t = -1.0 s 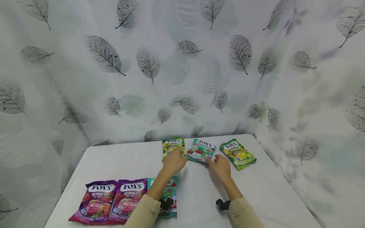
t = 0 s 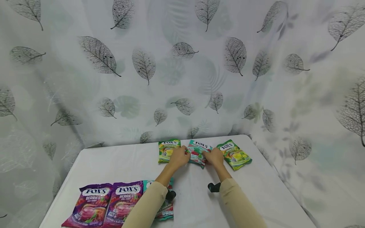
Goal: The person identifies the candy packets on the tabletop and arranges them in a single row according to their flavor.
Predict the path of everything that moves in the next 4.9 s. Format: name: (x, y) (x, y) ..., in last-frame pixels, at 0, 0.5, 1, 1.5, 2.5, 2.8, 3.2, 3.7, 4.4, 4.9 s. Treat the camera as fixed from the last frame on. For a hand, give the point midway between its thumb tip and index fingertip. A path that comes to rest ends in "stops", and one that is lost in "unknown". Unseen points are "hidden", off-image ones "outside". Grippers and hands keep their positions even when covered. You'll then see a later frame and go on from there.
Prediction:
teal mint candy packet: (199, 153) (199, 153) (198, 153) (198, 154) (197, 155) (196, 158) (195, 161) (194, 166) (191, 173) (189, 179)
left hand: (190, 152) (190, 151) (190, 151) (190, 152) (190, 156) (189, 160) (188, 164) (186, 170) (185, 178) (183, 185)
right hand: (209, 154) (208, 155) (208, 153) (208, 153) (207, 156) (207, 158) (206, 161) (205, 165) (203, 170) (201, 175)

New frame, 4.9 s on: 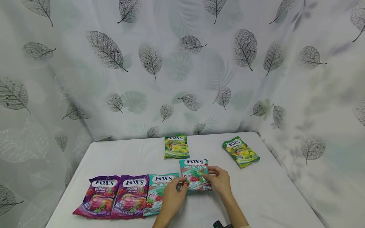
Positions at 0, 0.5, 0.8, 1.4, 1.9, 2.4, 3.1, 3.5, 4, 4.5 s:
teal mint candy packet: (194, 175) (194, 180) (194, 184) (194, 187) stops
left hand: (188, 181) (188, 186) (188, 190) (189, 195) (188, 198) (188, 198) (185, 187) (178, 169) (170, 157) (170, 152)
right hand: (206, 172) (206, 176) (206, 180) (205, 183) (205, 185) (206, 186) (203, 172) (193, 161) (189, 153) (189, 149)

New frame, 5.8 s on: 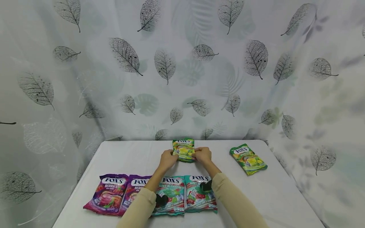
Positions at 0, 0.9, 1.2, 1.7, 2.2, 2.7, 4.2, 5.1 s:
green and yellow candy packet: (184, 150) (185, 147) (187, 147) (190, 147) (193, 148) (196, 150) (207, 159) (216, 166)
left hand: (176, 153) (179, 151) (180, 151) (183, 151) (185, 152) (188, 154) (200, 165) (208, 172)
right hand: (194, 154) (196, 151) (198, 151) (201, 151) (204, 152) (208, 154) (220, 164) (230, 171)

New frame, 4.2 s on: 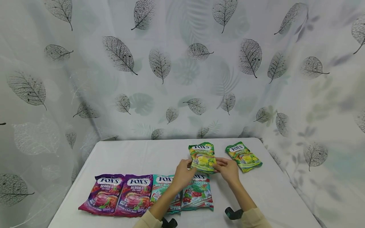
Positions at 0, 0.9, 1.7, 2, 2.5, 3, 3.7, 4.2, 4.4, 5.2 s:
green and yellow candy packet: (203, 158) (212, 165) (219, 169) (222, 171) (227, 177) (228, 184) (227, 188) stops
left hand: (196, 164) (204, 171) (211, 177) (215, 179) (221, 187) (223, 194) (220, 197) (218, 200) (217, 200) (219, 190)
right hand: (216, 162) (225, 169) (233, 173) (236, 175) (241, 181) (243, 189) (241, 193) (241, 192) (240, 192) (245, 181)

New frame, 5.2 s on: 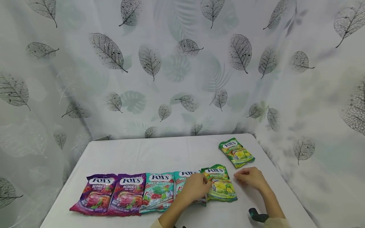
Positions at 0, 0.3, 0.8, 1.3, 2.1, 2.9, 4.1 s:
left hand: (212, 185) (215, 177) (231, 171) (235, 163) (237, 160) stops
right hand: (237, 176) (242, 168) (247, 157) (251, 151) (245, 148) (247, 149) (251, 150)

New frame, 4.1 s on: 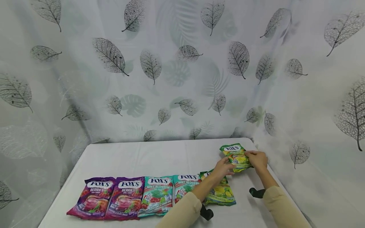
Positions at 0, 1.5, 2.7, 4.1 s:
green and yellow candy packet: (237, 158) (242, 167) (246, 179) (243, 184)
left hand: (234, 161) (238, 172) (241, 185) (236, 189)
right hand: (249, 153) (256, 163) (259, 175) (255, 179)

